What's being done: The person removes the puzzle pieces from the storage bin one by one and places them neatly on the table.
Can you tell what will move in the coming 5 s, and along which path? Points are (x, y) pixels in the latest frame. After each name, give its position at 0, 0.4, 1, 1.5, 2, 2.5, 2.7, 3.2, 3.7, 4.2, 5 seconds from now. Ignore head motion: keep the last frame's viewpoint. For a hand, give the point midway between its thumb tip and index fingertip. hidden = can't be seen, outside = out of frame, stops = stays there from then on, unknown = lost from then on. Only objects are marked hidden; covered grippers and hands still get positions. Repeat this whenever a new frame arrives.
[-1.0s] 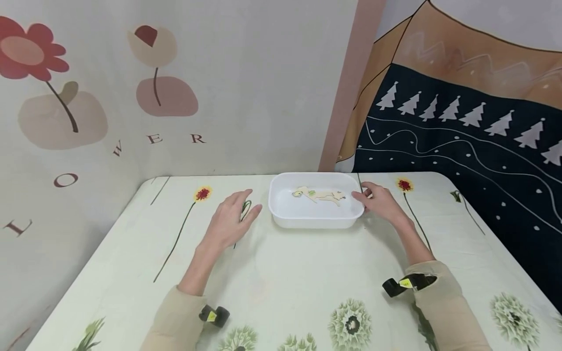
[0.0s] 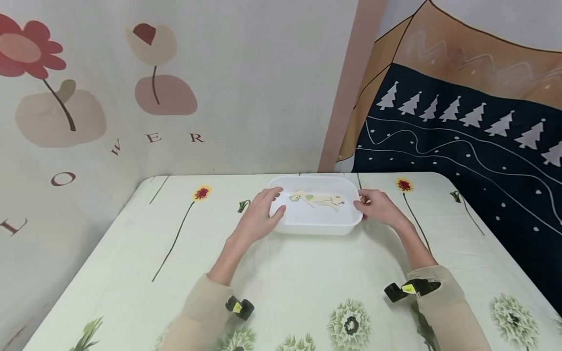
cream puzzle piece with dark markings: (295, 198) (295, 198) (294, 202) (295, 203) (297, 203) (296, 206) (297, 207) (298, 205) (293, 200) (279, 195) (250, 196)
left hand: (275, 198) (285, 198) (290, 201) (290, 201) (289, 207) (290, 210) (291, 211) (293, 202) (287, 197) (271, 192) (240, 193)

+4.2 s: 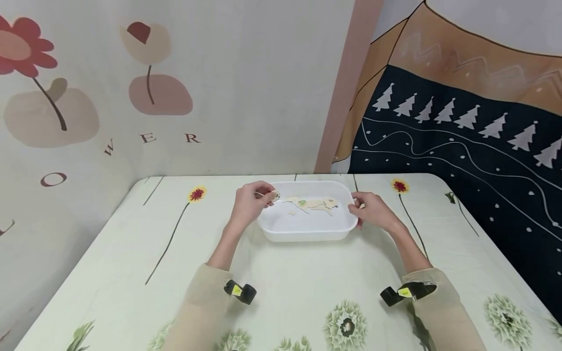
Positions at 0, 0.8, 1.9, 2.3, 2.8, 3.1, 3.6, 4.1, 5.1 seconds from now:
cream puzzle piece with dark markings: (275, 196) (246, 197) (246, 211) stops
left hand: (267, 193) (236, 194) (233, 208) (231, 205) (235, 194) (245, 189) (267, 190) (282, 194) (285, 209)

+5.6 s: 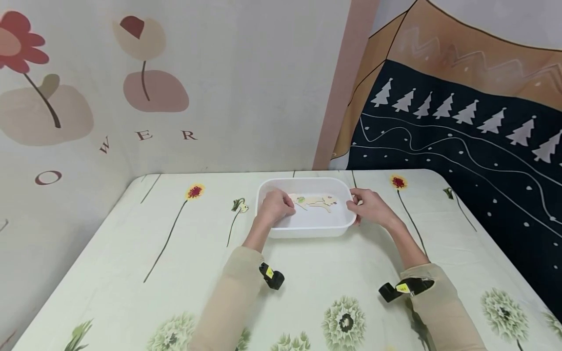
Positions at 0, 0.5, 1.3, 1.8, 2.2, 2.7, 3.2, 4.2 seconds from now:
small pink puzzle piece: (292, 210) (296, 204) (296, 197) (290, 192) (281, 189) (256, 190) (237, 203) (231, 209)
left hand: (286, 210) (291, 204) (288, 194) (283, 190) (271, 190) (247, 191) (227, 199) (221, 208)

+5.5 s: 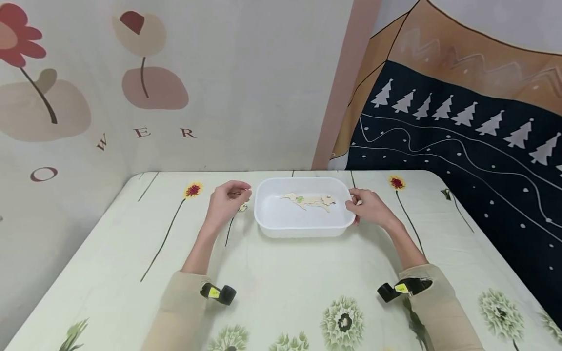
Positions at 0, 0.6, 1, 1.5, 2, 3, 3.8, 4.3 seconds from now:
cream and yellow puzzle piece: (290, 196) (290, 196) (290, 196) (290, 196) (292, 201) (289, 199) (289, 190) (271, 190)
left hand: (241, 190) (266, 191) (280, 190) (286, 193) (283, 202) (284, 199) (282, 187) (265, 186)

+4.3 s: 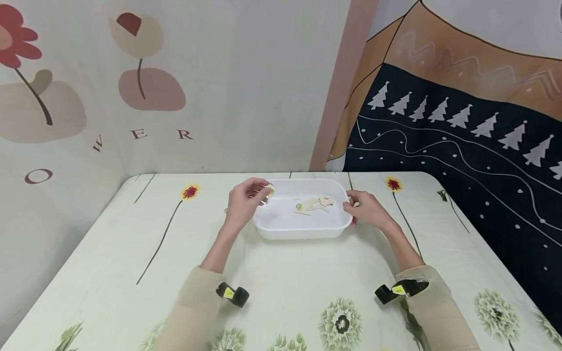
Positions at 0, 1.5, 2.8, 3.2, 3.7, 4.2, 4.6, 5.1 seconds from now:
cream and yellow puzzle piece: (269, 191) (217, 208) stops
left hand: (262, 188) (207, 205) (206, 199) (222, 194) (243, 189) (266, 189) (282, 193) (291, 198)

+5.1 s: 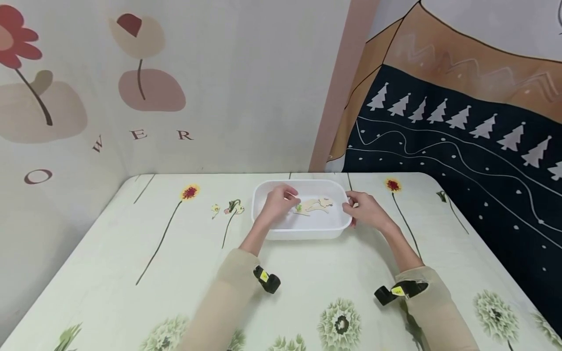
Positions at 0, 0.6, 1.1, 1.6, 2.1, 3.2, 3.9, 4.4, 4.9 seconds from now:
green and cream puzzle piece: (298, 208) (298, 208) (298, 205) (298, 199) (292, 194) (239, 190) (203, 204) (201, 209) (200, 210)
left hand: (291, 198) (290, 207) (289, 207) (290, 198) (284, 195) (231, 190) (194, 204) (191, 210) (187, 208)

